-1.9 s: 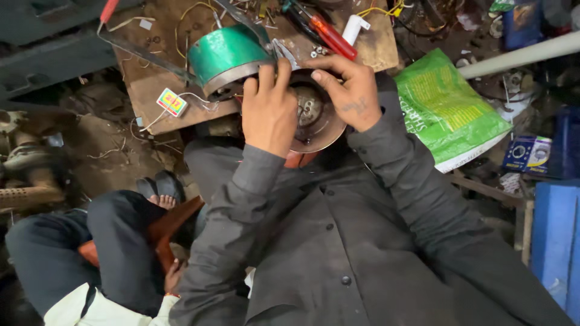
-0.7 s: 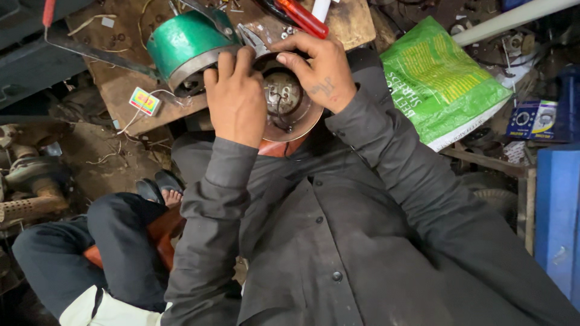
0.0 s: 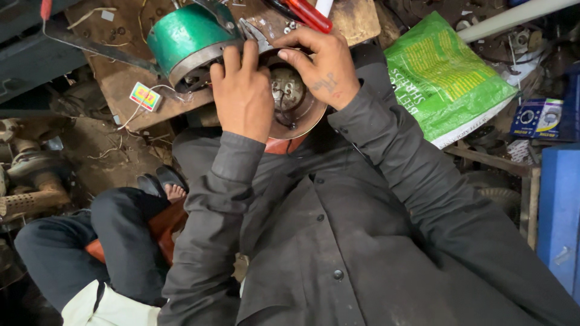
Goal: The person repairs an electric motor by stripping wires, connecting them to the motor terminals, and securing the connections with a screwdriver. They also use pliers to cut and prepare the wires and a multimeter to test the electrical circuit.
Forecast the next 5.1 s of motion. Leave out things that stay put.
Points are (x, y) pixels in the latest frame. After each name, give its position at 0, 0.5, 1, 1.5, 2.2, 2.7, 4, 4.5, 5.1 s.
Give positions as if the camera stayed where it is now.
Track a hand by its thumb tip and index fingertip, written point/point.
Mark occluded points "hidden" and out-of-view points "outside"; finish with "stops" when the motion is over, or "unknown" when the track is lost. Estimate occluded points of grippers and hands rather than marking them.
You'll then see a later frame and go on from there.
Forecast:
left hand: (264, 74)/(260, 76) (259, 74)/(257, 73) (263, 77)/(260, 78) (263, 78)/(261, 82) (265, 82)/(265, 79) (269, 82)/(266, 82) (270, 83)/(268, 84) (267, 84)/(272, 75) (267, 107)/(242, 98)
right hand: (283, 53)/(278, 40) (284, 53)/(281, 43) (284, 53)/(281, 44) (283, 56)/(281, 45) (283, 54)/(289, 46) (282, 54)/(292, 45) (284, 56)/(291, 48) stops

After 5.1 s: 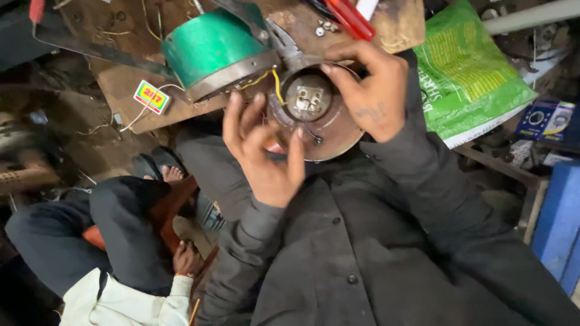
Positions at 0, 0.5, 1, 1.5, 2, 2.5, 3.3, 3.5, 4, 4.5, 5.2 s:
round metal cup housing with terminal block: (315, 109) (314, 105) (314, 106) (325, 106) (332, 102) (334, 100) stops
red-handled screwdriver: (349, 16) (349, 16) (349, 16) (349, 16) (349, 18) (530, 145) (384, 135) (379, 133) (350, 127) (370, 103) (427, 78)
left hand: (298, 127)/(273, 120) (297, 119)/(282, 109) (290, 108)/(283, 106) (295, 104)/(292, 102) (298, 99)/(295, 98) (301, 95)/(298, 95) (304, 92)/(298, 89) stops
right hand: (328, 65)/(333, 54) (327, 70)/(330, 58) (329, 67)/(333, 58) (339, 66)/(340, 54) (353, 41)/(366, 12) (528, 168)/(517, 108) (388, 145)/(420, 127) (385, 144)/(410, 125) (360, 143)/(353, 145) (379, 114)/(392, 77) (445, 84)/(479, 48)

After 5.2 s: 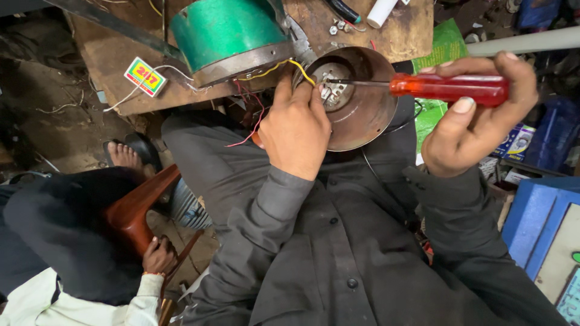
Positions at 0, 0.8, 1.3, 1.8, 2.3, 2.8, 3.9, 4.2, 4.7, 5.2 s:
red-handled screwdriver: (448, 88) (457, 83) (430, 103) (378, 101) (576, 248) (394, 170) (360, 7) stops
slim metal tweezers: hidden hidden hidden hidden hidden hidden (398, 0) (459, 14) (479, 112) (374, 83)
right hand: (463, 95)/(504, 64) (475, 90)/(516, 59) (436, 112)/(471, 78) (351, 112)/(355, 85) (483, 169)/(536, 123) (407, 190)/(385, 171) (377, 12)/outside (464, 38)/(473, 5) (493, 129)/(472, 103) (372, 82)/(381, 57)

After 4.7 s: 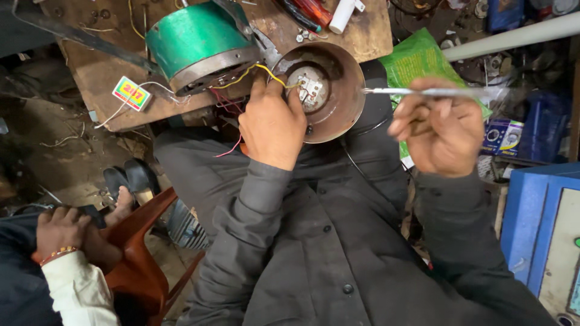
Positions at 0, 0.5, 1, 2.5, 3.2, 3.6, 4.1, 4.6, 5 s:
round metal cup housing with terminal block: (318, 91) (313, 91) (312, 92) (309, 88) (310, 85) (311, 70) (307, 90) (312, 88) (312, 88)
slim metal tweezers: (426, 91) (331, 75) (325, 73) (314, 84) (316, 80) (318, 71) (317, 71) (315, 70) (315, 64)
yellow motor lead wire: (257, 65) (256, 66) (256, 67) (254, 65) (254, 65) (223, 92) stops
left hand: (294, 90)/(283, 89) (291, 93)/(282, 82) (289, 94)/(282, 87) (289, 91)/(280, 87) (293, 87)/(282, 88) (311, 99)/(288, 72) (309, 80)/(314, 66) (302, 76)/(314, 58) (316, 71)/(301, 56)
right hand: (440, 105)/(419, 85) (329, 75)/(333, 52) (327, 70)/(327, 62) (303, 91)/(299, 59) (293, 75)/(323, 87) (293, 76)/(311, 68) (318, 83)/(311, 63) (316, 77)/(315, 64) (318, 73)/(316, 61)

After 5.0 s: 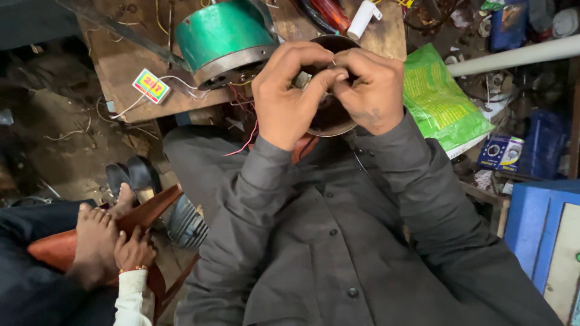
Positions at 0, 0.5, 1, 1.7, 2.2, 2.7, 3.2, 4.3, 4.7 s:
round metal cup housing with terminal block: (330, 87) (329, 85) (328, 85) (325, 84) (316, 87) (326, 73) (326, 73) (337, 76) (340, 71)
slim metal tweezers: (333, 65) (337, 68) (329, 56) (335, 55) (410, 38) outside (453, 119) (347, 94) (349, 92)
left hand: (338, 70)/(325, 54) (332, 69)/(330, 56) (330, 59)/(324, 45) (331, 69)/(312, 33) (274, 119)/(259, 106) (312, 132)/(288, 117) (309, 136)/(284, 118) (343, 131)/(280, 78) (344, 122)/(284, 74)
right hand: (336, 74)/(335, 62) (335, 74)/(336, 63) (332, 71)/(332, 64) (334, 61)/(331, 55) (394, 35)/(396, 20) outside (437, 119)/(433, 107) (353, 100)/(358, 90) (357, 96)/(361, 90)

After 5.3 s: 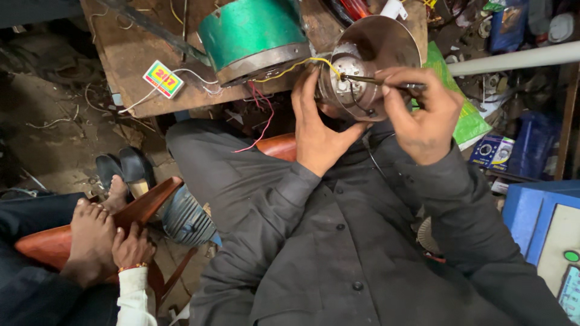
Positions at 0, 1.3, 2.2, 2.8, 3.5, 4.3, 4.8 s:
slim metal tweezers: (382, 81) (372, 81) (352, 82) (358, 88) (384, 70) (458, 160) (430, 190)
left hand: (368, 121)/(312, 69) (368, 123)/(316, 69) (367, 120)/(315, 69) (369, 123)/(316, 69) (362, 122)/(318, 77) (363, 125)/(307, 78) (266, 142)/(241, 127)
right hand: (389, 89)/(392, 85) (394, 85)/(394, 79) (380, 103)/(383, 97) (378, 112)/(386, 112) (394, 69)/(409, 62) (470, 165)/(514, 158) (425, 182)/(432, 168)

